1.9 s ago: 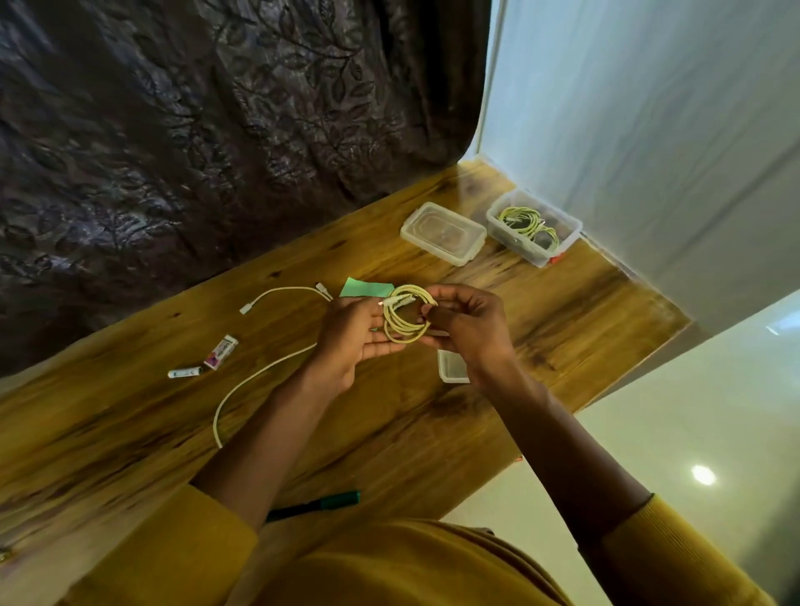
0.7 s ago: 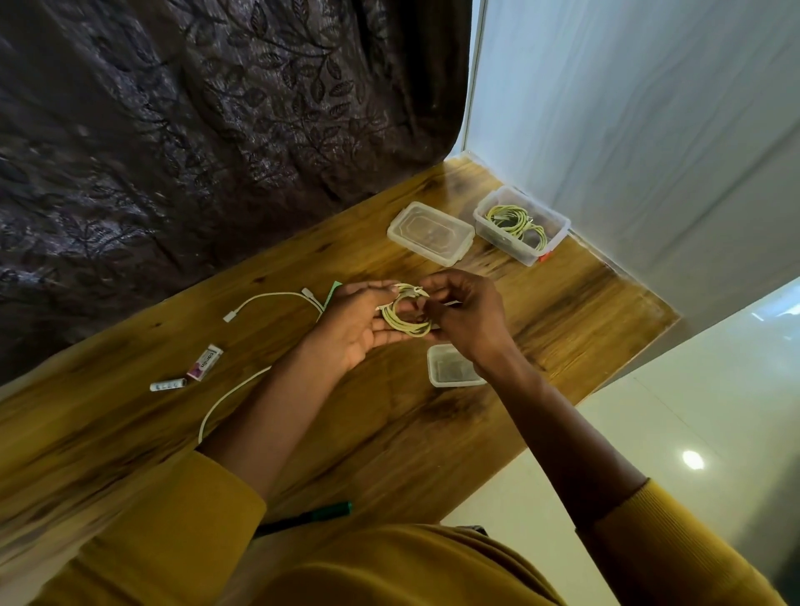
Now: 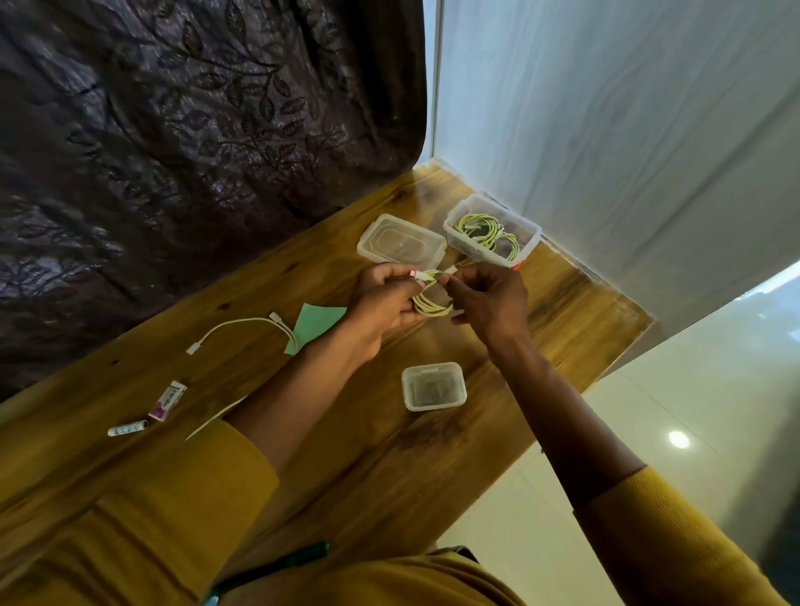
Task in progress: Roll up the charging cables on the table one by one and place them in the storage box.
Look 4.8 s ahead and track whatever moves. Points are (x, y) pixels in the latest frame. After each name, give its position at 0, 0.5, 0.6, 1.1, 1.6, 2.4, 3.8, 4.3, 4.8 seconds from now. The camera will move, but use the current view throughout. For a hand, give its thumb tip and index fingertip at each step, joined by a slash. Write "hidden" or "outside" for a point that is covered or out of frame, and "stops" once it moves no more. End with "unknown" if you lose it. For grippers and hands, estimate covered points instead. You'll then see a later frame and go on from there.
pale yellow charging cable: (431, 294) (486, 230) (491, 225) (496, 232) (476, 217) hidden hidden hidden hidden
pale yellow charging cable: (250, 320) (250, 320) (250, 320) (250, 320) (250, 320) (250, 320) (244, 425) (162, 494) (91, 513)
left hand: (420, 286)/(418, 273) (480, 245)/(474, 223) (478, 244)/(481, 217) (496, 242)/(492, 235) (446, 271)/(439, 245) (214, 472)/(194, 437) (145, 480)/(132, 443) (105, 436)/(65, 393) (70, 436)/(44, 387)
right hand: (444, 275)/(448, 286) (503, 220)/(513, 214) (511, 212)/(524, 197) (514, 226)/(511, 222) (485, 235)/(474, 221) (278, 400)/(260, 389) (207, 339)/(187, 325) (49, 397)/(32, 411) (56, 505)/(12, 514)

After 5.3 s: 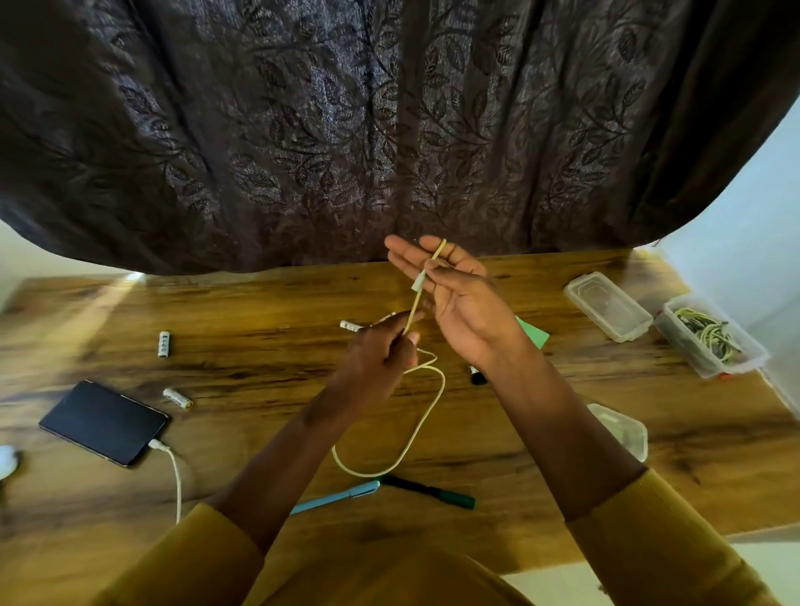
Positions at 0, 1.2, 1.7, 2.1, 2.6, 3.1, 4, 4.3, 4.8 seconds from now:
pale yellow charging cable: (425, 365) (369, 309) (392, 322) (405, 312) (404, 301) (383, 302) (403, 291) (389, 301) (366, 326)
left hand: (415, 332)/(426, 311) (398, 290)/(408, 267) (392, 290)/(408, 298) (418, 316)/(426, 325) (397, 298)/(405, 297) (362, 262)/(374, 293) (397, 352)/(421, 321) (367, 325)/(396, 317) (293, 275)/(297, 296)
right hand: (423, 267)/(415, 245) (401, 295)/(390, 328) (428, 248)/(399, 233) (421, 245)/(404, 223) (398, 296)/(389, 296) (387, 287)/(370, 328) (395, 262)/(381, 245) (385, 287)/(382, 299) (386, 305)/(394, 349)

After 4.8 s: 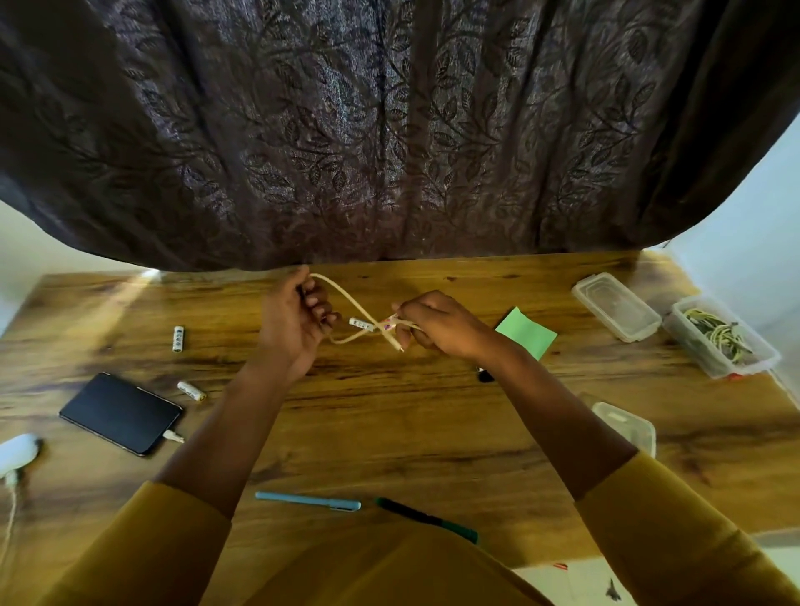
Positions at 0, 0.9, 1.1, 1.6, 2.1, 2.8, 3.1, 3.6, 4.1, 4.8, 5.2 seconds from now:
pale yellow charging cable: (375, 322) (382, 301) (376, 295) (405, 268) (412, 303) (395, 319) (392, 299) (420, 281) (413, 290) (391, 323) (388, 325)
left hand: (306, 271)/(310, 291) (320, 302)/(324, 315) (321, 264)/(358, 274) (396, 320)/(408, 310) (422, 326)/(415, 319) (379, 265)/(378, 283) (364, 268)/(367, 295) (404, 324)/(411, 319) (408, 318)/(417, 308) (410, 326)/(419, 278) (400, 311)/(400, 304)
right hand: (396, 300)/(404, 344) (396, 269)/(382, 297) (388, 272)/(364, 292) (405, 244)/(379, 227) (403, 297)/(390, 305) (395, 291)/(400, 323) (397, 274)/(405, 304) (420, 253)/(397, 250) (407, 271)/(384, 281) (380, 301)/(368, 326) (387, 285)/(357, 311)

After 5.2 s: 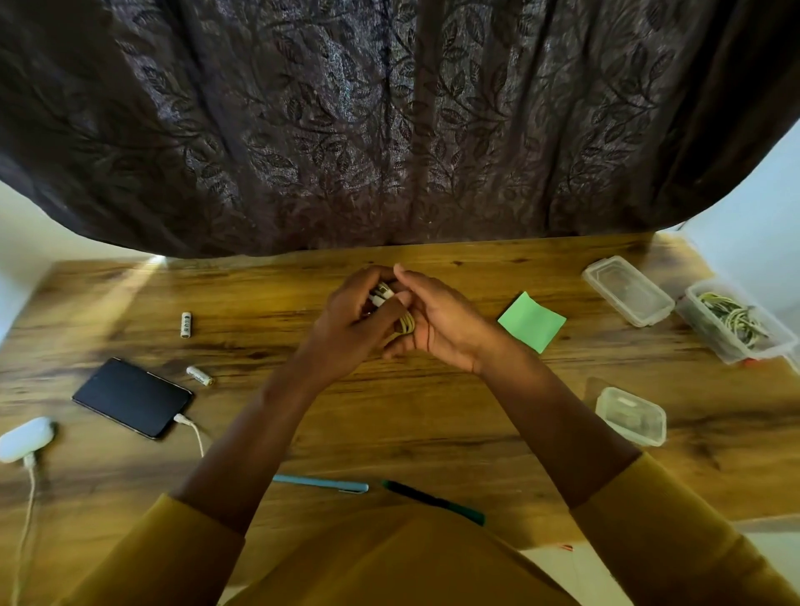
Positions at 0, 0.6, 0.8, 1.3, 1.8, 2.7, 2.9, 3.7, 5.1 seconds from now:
pale yellow charging cable: (394, 309) (365, 305) (364, 297) (381, 288) (363, 287) (385, 285) (381, 282) (379, 298) (383, 305)
left hand: (406, 294)/(407, 288) (345, 264)/(363, 286) (328, 270)/(379, 283) (356, 270)/(376, 283) (347, 265)/(369, 271) (358, 271)/(374, 268) (350, 267)/(370, 274) (356, 292)/(362, 284) (379, 309)/(393, 299)
right hand: (393, 268)/(362, 295) (372, 295)/(371, 283) (381, 288)/(379, 282) (402, 270)/(400, 263) (381, 284)/(373, 272) (395, 282)/(390, 268) (399, 271)/(393, 260) (394, 289)/(383, 276) (395, 282)/(382, 278)

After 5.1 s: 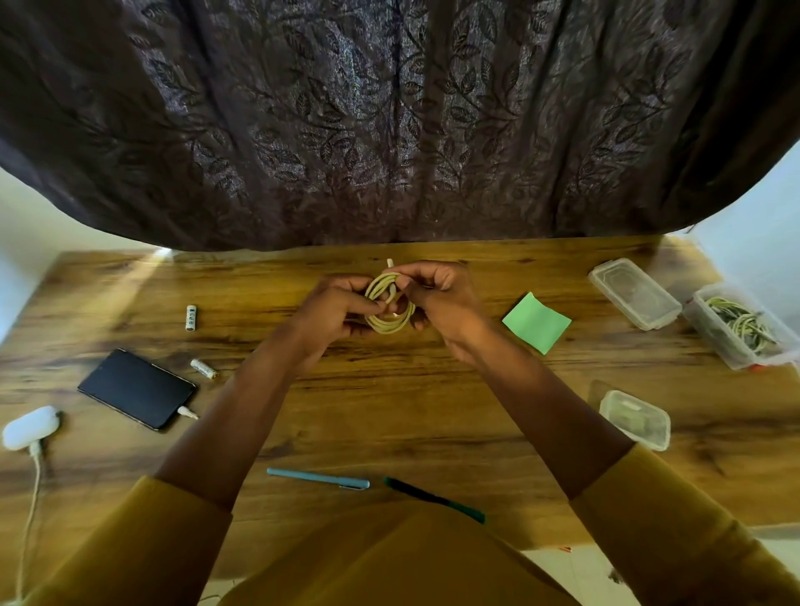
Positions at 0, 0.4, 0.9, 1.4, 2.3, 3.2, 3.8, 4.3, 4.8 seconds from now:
pale yellow charging cable: (389, 302) (386, 295) (386, 289) (385, 296) (449, 309) (661, 340) (777, 315) (773, 311) (762, 312)
left hand: (384, 307)/(399, 297) (399, 301)/(399, 290) (375, 260)/(374, 258) (374, 263)/(381, 272) (415, 301)/(422, 289) (614, 334)/(613, 326) (739, 330)/(736, 300) (750, 329)/(737, 297) (744, 332)/(733, 307)
right hand: (401, 280)/(388, 275) (401, 278)/(390, 274) (401, 284)/(392, 277) (399, 288)/(393, 278) (458, 304)/(457, 282) (656, 350)/(656, 335) (757, 335)/(774, 324) (781, 323)/(778, 316) (770, 325)/(771, 319)

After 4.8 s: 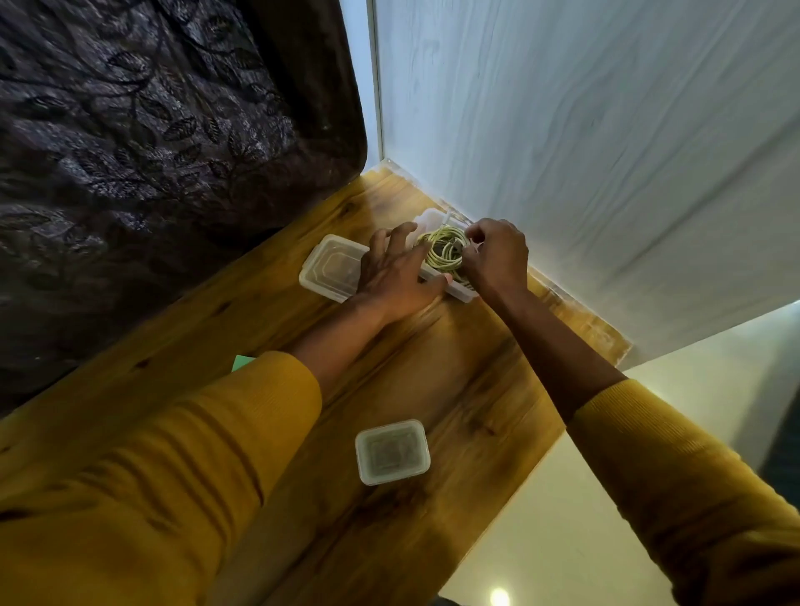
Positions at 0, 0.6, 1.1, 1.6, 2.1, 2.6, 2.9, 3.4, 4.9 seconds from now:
clear plastic box lid: (338, 267) (349, 274) (344, 270) (348, 253) (454, 234) (450, 236) (447, 241) (442, 244) (443, 250)
left hand: (446, 275)/(433, 245) (333, 301)/(314, 264) (318, 297)/(299, 266) (319, 278)/(306, 243) (417, 269)/(405, 227) (418, 267)/(403, 228) (418, 272)/(401, 234) (408, 248)/(396, 237) (408, 241)/(397, 240)
right hand: (469, 245)/(469, 236) (367, 297)/(370, 260) (353, 315)/(362, 262) (349, 304)/(376, 243) (448, 275)/(493, 221) (450, 276)/(486, 226) (448, 282)/(482, 231) (443, 287)/(475, 240) (442, 292)/(471, 237)

